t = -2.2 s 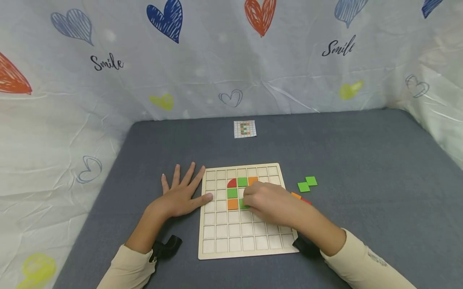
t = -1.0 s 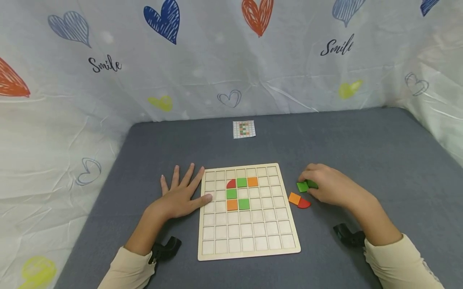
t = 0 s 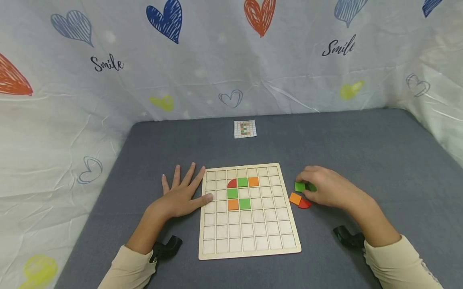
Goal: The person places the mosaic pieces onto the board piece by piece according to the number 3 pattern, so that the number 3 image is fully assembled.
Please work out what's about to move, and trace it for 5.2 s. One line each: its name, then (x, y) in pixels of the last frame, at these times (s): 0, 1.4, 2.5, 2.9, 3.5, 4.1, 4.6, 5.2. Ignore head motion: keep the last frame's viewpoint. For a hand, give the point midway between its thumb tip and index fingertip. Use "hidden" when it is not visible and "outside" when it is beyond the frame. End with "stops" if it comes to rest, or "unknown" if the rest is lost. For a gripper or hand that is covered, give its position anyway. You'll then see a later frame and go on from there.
green square tile: (300, 186) (258, 206) (233, 217) stops
red quarter-circle tile: (305, 204) (305, 204) (305, 204) (305, 204) (303, 207) (308, 211) (310, 214) (305, 216)
right hand: (299, 189) (261, 207) (237, 222) (243, 223) (294, 213) (307, 216) (315, 221) (309, 221)

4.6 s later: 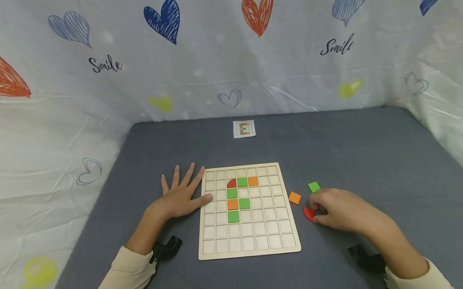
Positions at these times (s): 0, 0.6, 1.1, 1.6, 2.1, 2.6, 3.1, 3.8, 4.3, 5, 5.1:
red quarter-circle tile: (309, 214) (305, 216) (292, 220) (266, 229) (244, 231) (236, 230) stops
right hand: (314, 221) (308, 220) (296, 225) (272, 231) (251, 231) (242, 232) (234, 232) (252, 231) (289, 210) (313, 190) (313, 190)

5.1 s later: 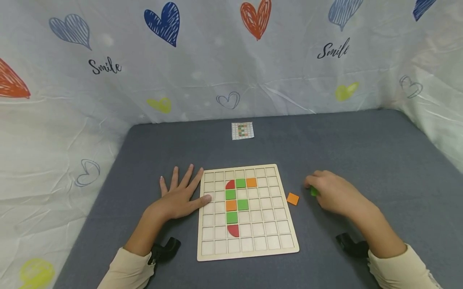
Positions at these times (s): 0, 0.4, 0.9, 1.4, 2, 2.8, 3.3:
green square tile: (314, 191) (306, 194) (292, 201) (276, 214) (249, 232) (245, 231) (245, 231)
right hand: (311, 191) (302, 195) (289, 202) (275, 214) (253, 232) (251, 240) (289, 205)

